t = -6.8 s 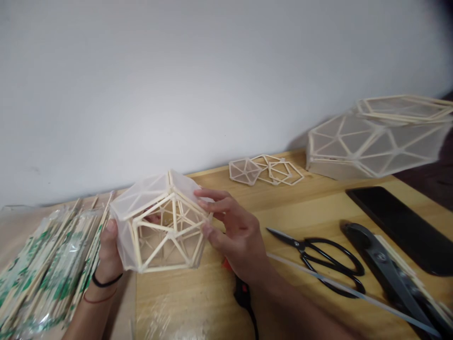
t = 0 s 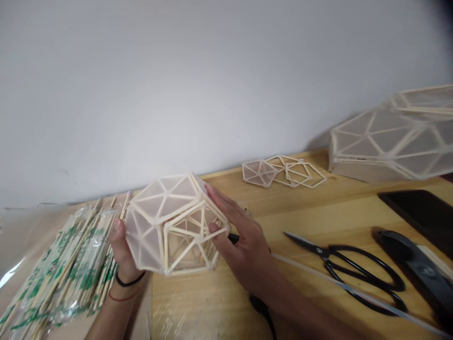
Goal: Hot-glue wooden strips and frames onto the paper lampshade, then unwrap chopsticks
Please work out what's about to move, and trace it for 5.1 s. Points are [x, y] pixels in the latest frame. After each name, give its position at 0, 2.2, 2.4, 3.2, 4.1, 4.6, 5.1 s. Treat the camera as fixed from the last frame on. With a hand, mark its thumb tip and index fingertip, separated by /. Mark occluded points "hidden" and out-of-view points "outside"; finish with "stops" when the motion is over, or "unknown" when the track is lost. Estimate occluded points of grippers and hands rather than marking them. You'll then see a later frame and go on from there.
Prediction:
paper-covered wooden polyhedron lampshade: [176, 224] [175, 216] [167, 214] [165, 217] [173, 218] [182, 204] [181, 201]
right hand: [212, 222]/[203, 188] [212, 212]/[201, 182] [204, 224]/[201, 183] [197, 237]/[195, 200] [207, 223]/[205, 186] [219, 201]/[204, 200] [219, 201]/[209, 190]

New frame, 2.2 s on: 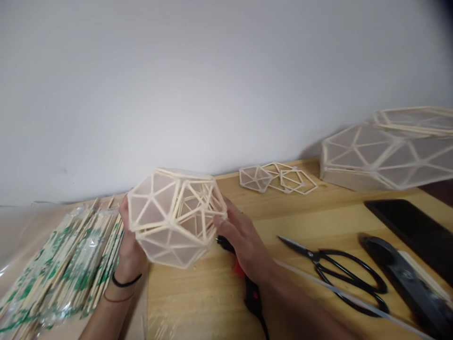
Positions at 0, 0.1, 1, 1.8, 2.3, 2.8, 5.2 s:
paper-covered wooden polyhedron lampshade: [176, 217] [168, 215] [166, 218] [173, 219] [181, 206] [179, 204] [166, 216]
right hand: [212, 214]/[202, 186] [204, 226]/[202, 186] [197, 238]/[196, 202] [207, 225]/[206, 189] [218, 204]/[203, 203] [219, 204]/[208, 193] [186, 260]/[207, 186]

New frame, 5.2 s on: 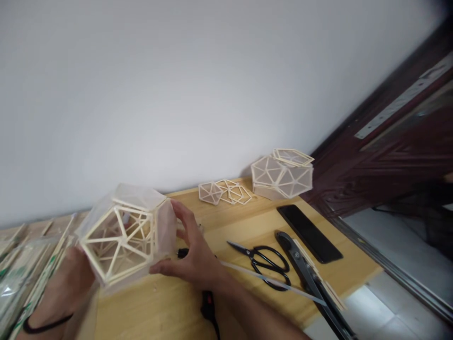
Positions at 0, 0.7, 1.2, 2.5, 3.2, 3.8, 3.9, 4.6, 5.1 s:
paper-covered wooden polyhedron lampshade: [127, 236] [172, 241] [226, 193] [239, 199] [230, 206] [316, 129] [314, 136] [295, 137] [295, 137]
black hot glue gun: [206, 293] [206, 293] [206, 293] [206, 293] [206, 293] [206, 293] [206, 293] [206, 293] [197, 273]
open wooden pentagon frame: [237, 194] hidden hidden [170, 193] [176, 210] stops
left hand: [67, 249]/[95, 218] [127, 257]/[139, 216] [129, 242]/[141, 217] [129, 244]/[139, 252] [137, 244]/[143, 255] [140, 246]/[144, 256] [139, 245]/[141, 258] [132, 241]/[135, 254] outside/[31, 244]
right hand: [146, 280]/[170, 203] [199, 207]/[195, 190] [236, 173]/[236, 168] [164, 204]/[165, 193] [232, 221]/[240, 218] [313, 127]/[324, 124] [312, 125]/[320, 124] [267, 222]/[261, 224] [193, 279]/[204, 279]

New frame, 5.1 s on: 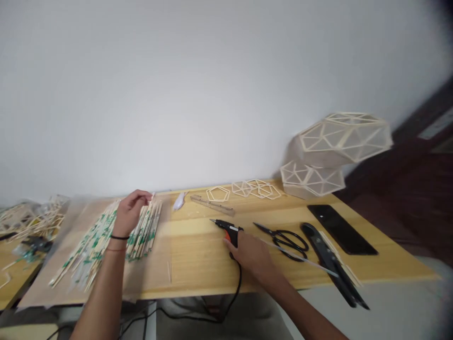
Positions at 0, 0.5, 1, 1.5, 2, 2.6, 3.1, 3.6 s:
black hot glue gun: [230, 231] [206, 213] [175, 229] [168, 233] stops
bundle of plastic-wrapped chopsticks: hidden hidden [129, 214] [132, 215] [123, 218] [114, 221] [126, 212] [123, 204]
left hand: [145, 196]/[150, 197] [157, 229]/[142, 214] [141, 231]/[134, 212] [133, 224]/[123, 210] [129, 223]/[126, 224] [124, 218]/[117, 224] [136, 210]/[132, 208] [136, 206]/[129, 216]
right hand: [228, 238]/[235, 242] [212, 226]/[213, 222] [185, 239]/[184, 232] [177, 241]/[177, 237] [179, 236]/[177, 234] [184, 233]/[184, 239] [187, 234]/[187, 242] [199, 220]/[198, 226]

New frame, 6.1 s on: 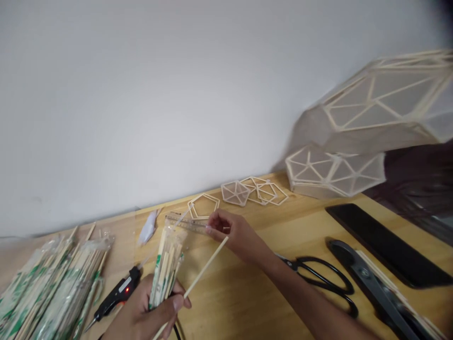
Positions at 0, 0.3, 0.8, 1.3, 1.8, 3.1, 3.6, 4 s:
bundle of plastic-wrapped chopsticks: hidden [165, 275] [166, 273] [168, 278] [169, 286] [170, 290] [175, 288] [169, 284]
bare wooden chopstick: [189, 282] [192, 287] [190, 285] [188, 285] [184, 304] [201, 304] [210, 296] [226, 239]
single chopstick in green-printed wrapper: hidden hidden hidden hidden hidden [180, 288] [187, 286] [203, 252]
right hand: [205, 234]/[210, 231] [211, 249]/[210, 245] [205, 233]/[199, 219] [200, 243]/[201, 256] [189, 264]/[193, 270] [182, 269]/[192, 267] [185, 259]/[196, 260] [224, 201]/[230, 205]

